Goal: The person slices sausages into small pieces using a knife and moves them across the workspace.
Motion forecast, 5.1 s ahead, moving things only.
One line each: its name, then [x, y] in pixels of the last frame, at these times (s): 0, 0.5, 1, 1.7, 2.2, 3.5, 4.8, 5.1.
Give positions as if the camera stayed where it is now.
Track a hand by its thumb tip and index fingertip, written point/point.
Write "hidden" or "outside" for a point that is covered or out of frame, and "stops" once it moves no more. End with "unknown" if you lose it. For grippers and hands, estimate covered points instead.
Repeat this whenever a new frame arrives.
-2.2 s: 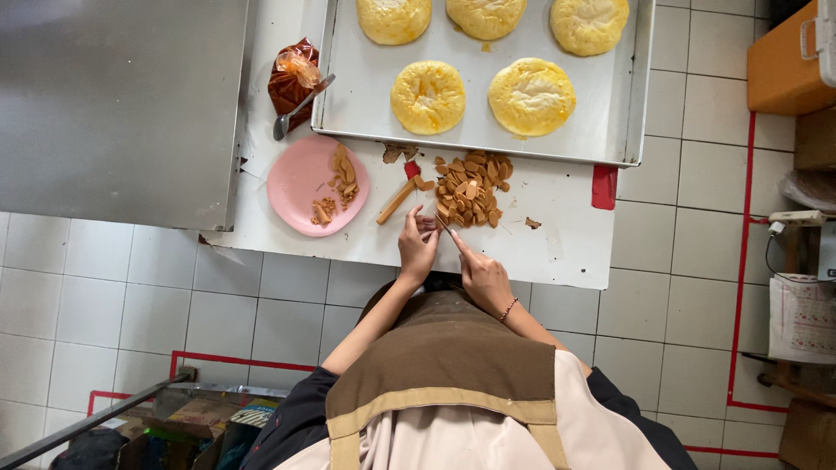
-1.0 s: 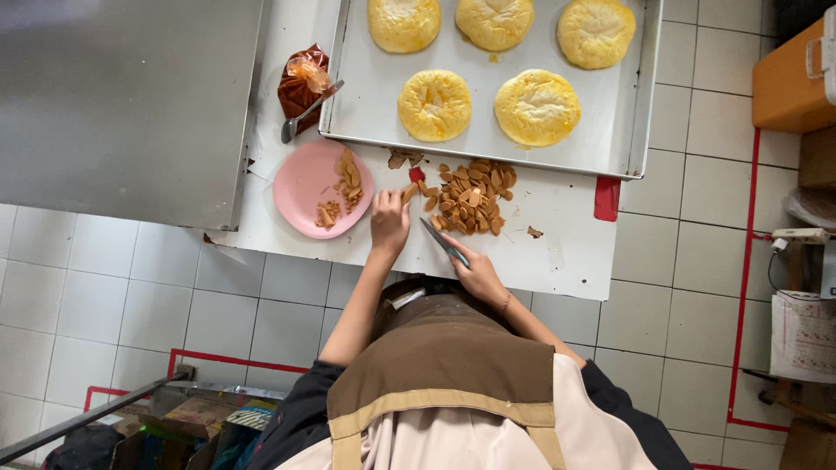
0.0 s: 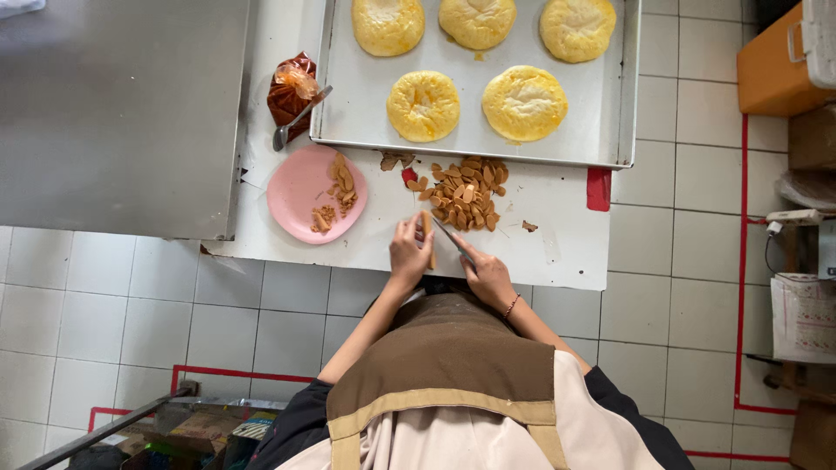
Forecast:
left hand: [432, 231]/[420, 213] [442, 237]/[424, 213] [442, 244]/[429, 210] [437, 252]/[426, 221] [440, 253]/[430, 221] [439, 250]/[428, 224] stops

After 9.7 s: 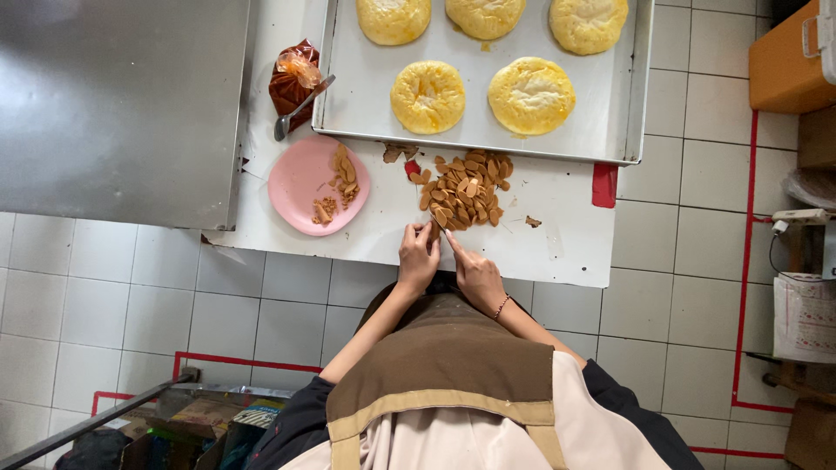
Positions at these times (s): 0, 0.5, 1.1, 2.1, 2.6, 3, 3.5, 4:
small knife with teal handle: [448, 234] [447, 234] [445, 237] [445, 236] [445, 238] [448, 239] [449, 235] [554, 208]
left hand: [437, 240]/[431, 220] [437, 241]/[430, 222] [435, 239]/[431, 223] [435, 235]/[431, 222] [434, 235]/[432, 227] [434, 233]/[433, 227] [438, 236]/[432, 230] [328, 201]/[310, 202]
right hand: [458, 257]/[448, 230] [459, 260]/[449, 233] [457, 259]/[448, 231] [461, 261]/[445, 230] [457, 260]/[447, 234] [458, 261]/[448, 235] [458, 256]/[448, 232] [549, 221]/[558, 209]

